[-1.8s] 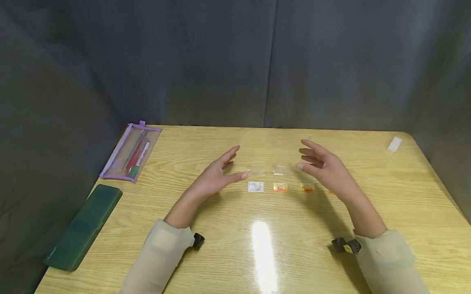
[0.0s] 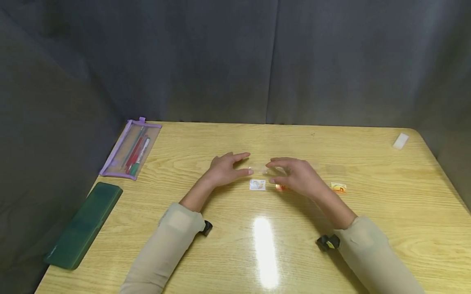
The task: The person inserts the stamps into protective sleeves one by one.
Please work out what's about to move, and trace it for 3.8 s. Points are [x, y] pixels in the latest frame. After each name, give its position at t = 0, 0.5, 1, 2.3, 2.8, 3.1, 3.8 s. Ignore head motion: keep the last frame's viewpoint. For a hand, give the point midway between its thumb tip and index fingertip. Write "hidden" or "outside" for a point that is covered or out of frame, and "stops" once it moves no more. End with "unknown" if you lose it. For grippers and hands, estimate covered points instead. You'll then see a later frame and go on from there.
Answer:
white postage stamp: [258, 185] [258, 185] [258, 185] [256, 185] [257, 185] [258, 179] [277, 162]
right hand: [267, 171] [263, 176] [263, 176] [260, 182] [262, 182] [264, 178] [278, 164]

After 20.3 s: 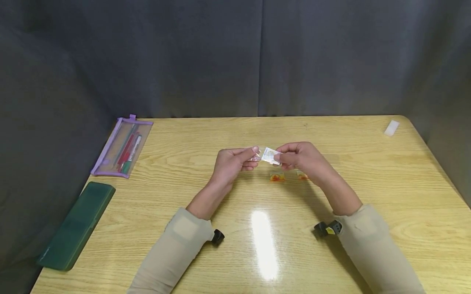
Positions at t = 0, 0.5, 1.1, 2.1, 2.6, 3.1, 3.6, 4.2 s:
white postage stamp: [271, 156] [269, 158] [267, 153] [267, 155] [266, 156] [265, 157] [265, 157] [260, 154]

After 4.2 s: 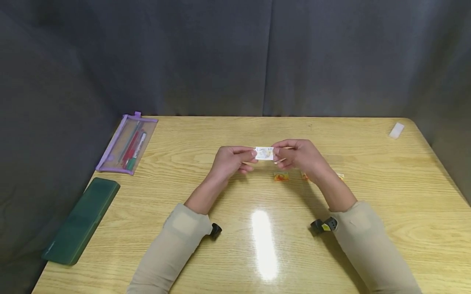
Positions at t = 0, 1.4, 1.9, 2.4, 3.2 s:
white postage stamp: [264, 154] [251, 155] [253, 155] [253, 155] hidden
clear plastic stamp sleeve: [265, 154] [252, 155] [253, 155] [253, 155] hidden
left hand: [256, 151] [245, 151] [244, 144] [267, 144] [275, 151]
right hand: [272, 150] [262, 152] [274, 149] [294, 153] [291, 162]

